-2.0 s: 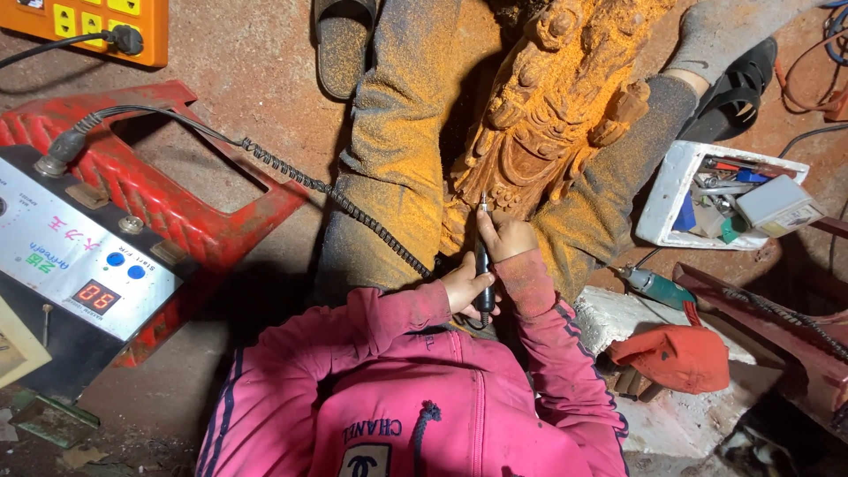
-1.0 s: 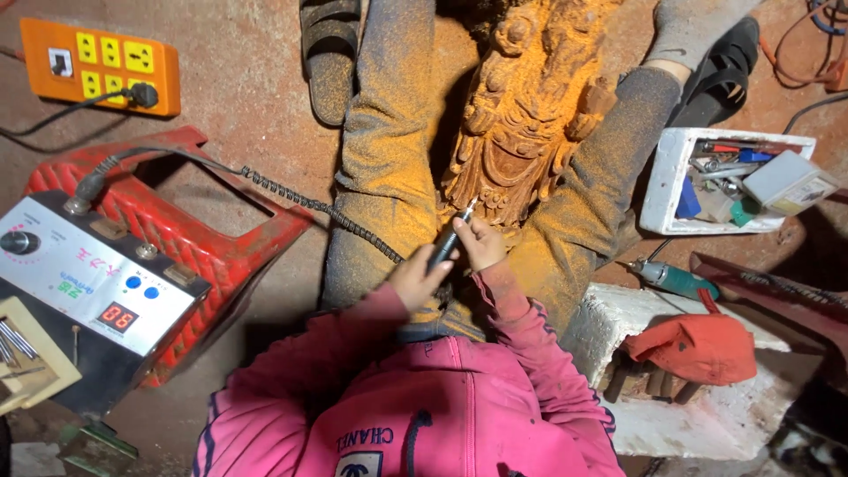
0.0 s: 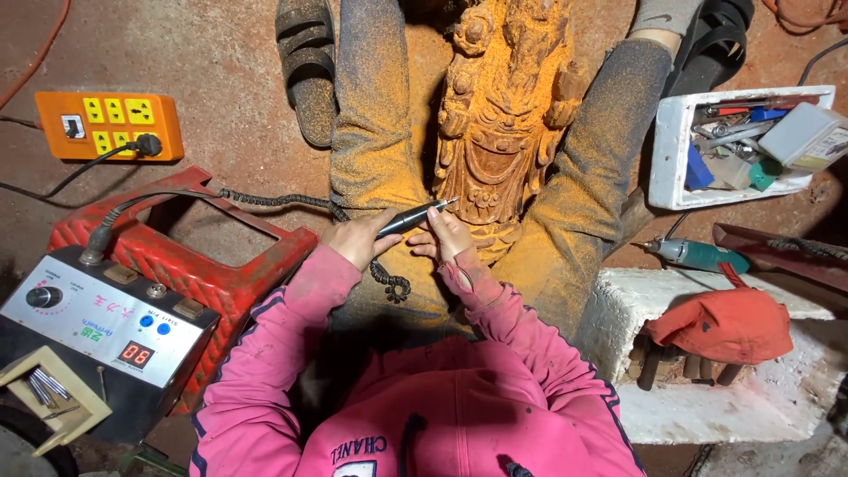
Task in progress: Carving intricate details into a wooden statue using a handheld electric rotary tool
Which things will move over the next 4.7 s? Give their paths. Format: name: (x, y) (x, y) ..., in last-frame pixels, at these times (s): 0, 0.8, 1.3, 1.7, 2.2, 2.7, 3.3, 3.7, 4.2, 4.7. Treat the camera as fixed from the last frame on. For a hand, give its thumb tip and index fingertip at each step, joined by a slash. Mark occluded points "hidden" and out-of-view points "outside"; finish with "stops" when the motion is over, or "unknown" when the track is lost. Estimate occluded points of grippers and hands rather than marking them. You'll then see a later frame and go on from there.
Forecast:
black rotary carving handpiece: (408, 219) (444, 224) (444, 225) (448, 224) (458, 213) (463, 208) (457, 218) stops
left hand: (396, 237)/(395, 212) (443, 243)/(441, 230) (444, 244)/(440, 229) (452, 243)/(442, 224) (461, 236)/(455, 215) (466, 233)/(460, 213) (463, 238)/(454, 220) (462, 240)/(452, 225) (462, 246)/(454, 228) (460, 239)/(453, 223)
right hand: (433, 209)/(424, 218) (444, 194)/(440, 210) (446, 195)/(443, 211) (449, 195)/(443, 215) (454, 189)/(449, 204) (460, 186)/(457, 208) (461, 196)/(457, 214) (459, 196)/(458, 214) (452, 201)/(453, 222) (456, 192)/(456, 213)

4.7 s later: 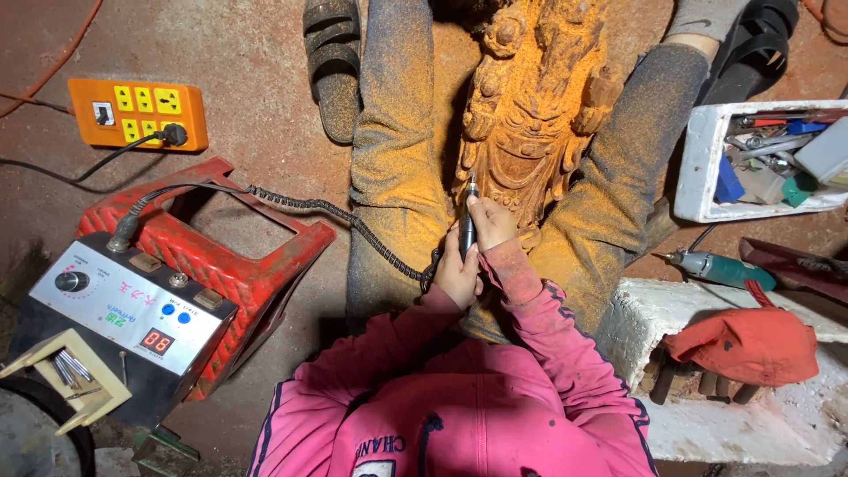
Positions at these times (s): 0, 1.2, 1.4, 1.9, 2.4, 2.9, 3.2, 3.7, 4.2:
right hand: (471, 199)/(469, 219) (467, 197)/(466, 218) (465, 197)/(467, 220) (460, 198)/(466, 221) (455, 206)/(461, 227) (460, 202)/(462, 223) stops

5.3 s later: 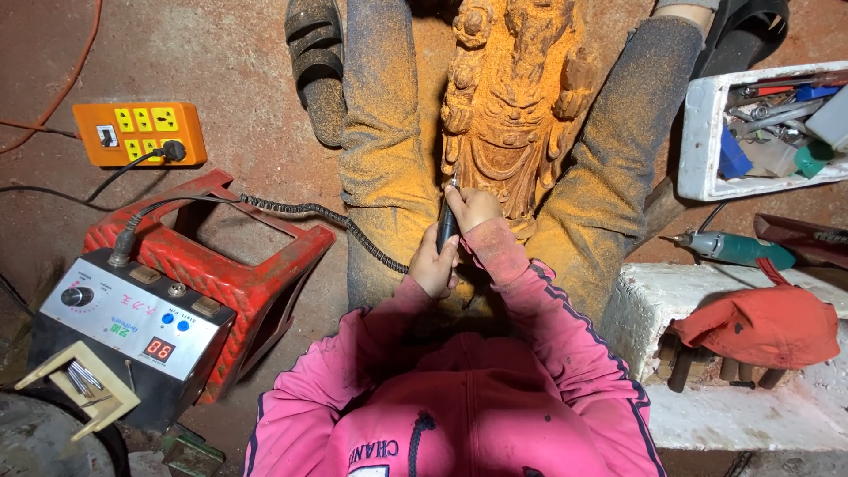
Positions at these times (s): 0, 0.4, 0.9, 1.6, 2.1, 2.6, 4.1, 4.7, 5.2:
black rotary carving handpiece: (448, 223) (447, 225) (449, 225) (445, 227) (437, 224) (429, 225) (456, 188) (447, 204) (446, 201)
left hand: (450, 239)/(446, 227) (450, 241)/(447, 227) (452, 240)/(448, 225) (447, 246)/(445, 228) (441, 242)/(434, 220) (430, 240)/(425, 217) (467, 213)/(458, 209) (456, 227)/(449, 219) (454, 226)/(448, 214)
right hand: (446, 190)/(455, 214) (446, 195)/(455, 217) (446, 193)/(457, 217) (447, 196)/(459, 219) (442, 193)/(448, 215) (443, 191)/(439, 207) (451, 151)/(448, 182) (440, 168)/(446, 197) (443, 164)/(448, 196)

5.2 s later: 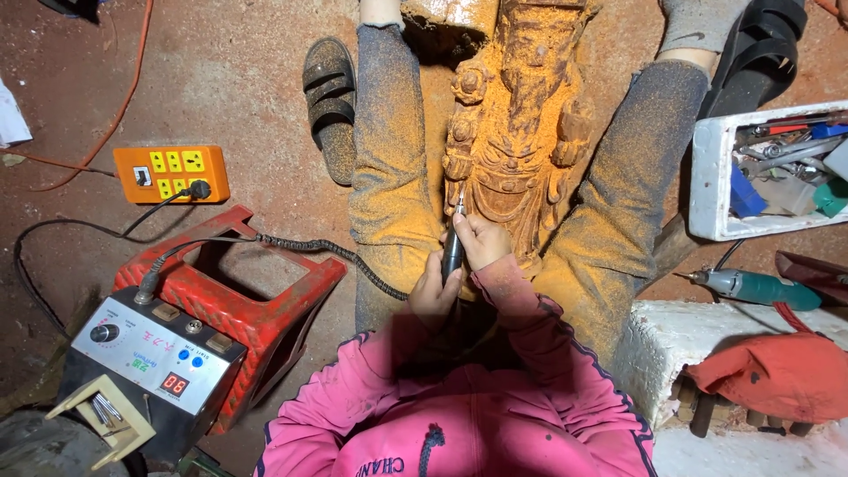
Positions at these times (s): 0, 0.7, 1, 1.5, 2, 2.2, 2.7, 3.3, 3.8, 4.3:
black rotary carving handpiece: (453, 248) (437, 251) (460, 252) (481, 245) (477, 250) (475, 253) (467, 268) (454, 259) stops
left hand: (461, 270)/(456, 258) (437, 277)/(436, 260) (464, 280)/(461, 262) (497, 274)/(484, 249) (488, 276)/(481, 261) (497, 285)/(486, 266) (488, 289)/(479, 280) (459, 280)/(458, 281) (462, 280)/(461, 285) (459, 278)/(455, 279)
right hand: (449, 215)/(454, 244) (443, 222)/(441, 240) (465, 214)/(453, 231) (479, 206)/(469, 222) (463, 214)/(465, 239) (465, 217)/(464, 242) (451, 231)/(455, 255) (458, 230)/(466, 252) (457, 232)/(464, 253) (452, 231)/(457, 252)

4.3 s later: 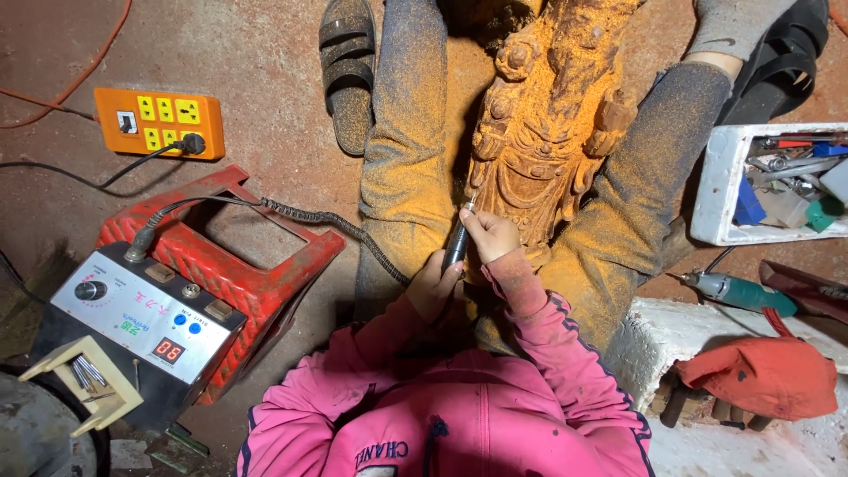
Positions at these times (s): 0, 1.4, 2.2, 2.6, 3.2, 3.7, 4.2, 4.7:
black rotary carving handpiece: (456, 244) (442, 239) (432, 240) (428, 224) (432, 220) (429, 220) (435, 227) (440, 229)
left hand: (465, 263)/(459, 263) (447, 263)/(438, 254) (433, 265)/(425, 256) (415, 243)/(413, 219) (421, 241)/(418, 216) (417, 242)/(413, 217) (426, 250)/(417, 226) (432, 251)/(424, 226)
right hand: (462, 215)/(465, 236) (455, 210)/(456, 237) (449, 214)/(444, 223) (460, 204)/(442, 206) (462, 202)/(442, 197) (459, 203)/(440, 199) (460, 203)/(442, 203) (466, 204)/(446, 205)

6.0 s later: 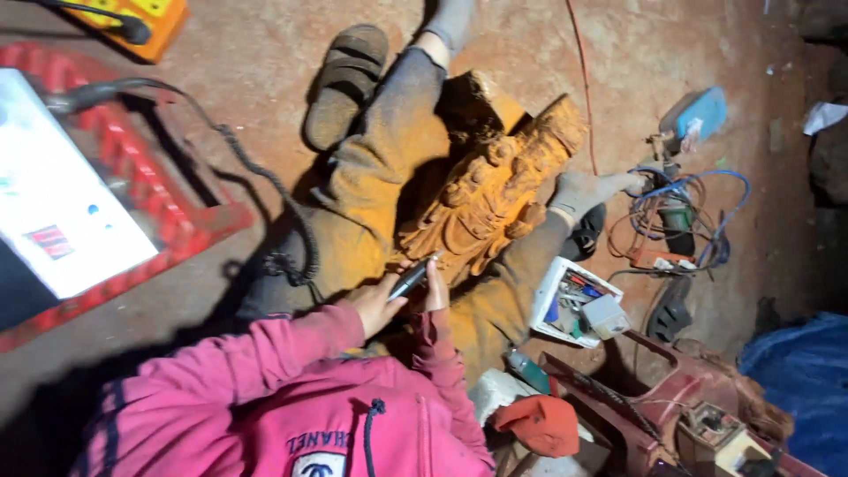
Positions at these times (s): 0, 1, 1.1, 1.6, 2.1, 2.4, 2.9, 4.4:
black rotary carving handpiece: (409, 280) (421, 268) (423, 267) (429, 264) (429, 265) (430, 267) (417, 270) (417, 270)
left hand: (401, 301)/(397, 282) (417, 287)/(410, 291) (420, 288)/(415, 293) (434, 281)/(430, 288) (436, 281)/(431, 286) (436, 285)/(432, 290) (424, 286)/(417, 289) (426, 288)/(420, 288)
right hand: (435, 259)/(417, 264) (424, 243)/(425, 260) (421, 240)/(423, 260) (427, 233)/(428, 254) (429, 235)/(430, 258) (429, 238)/(428, 259) stops

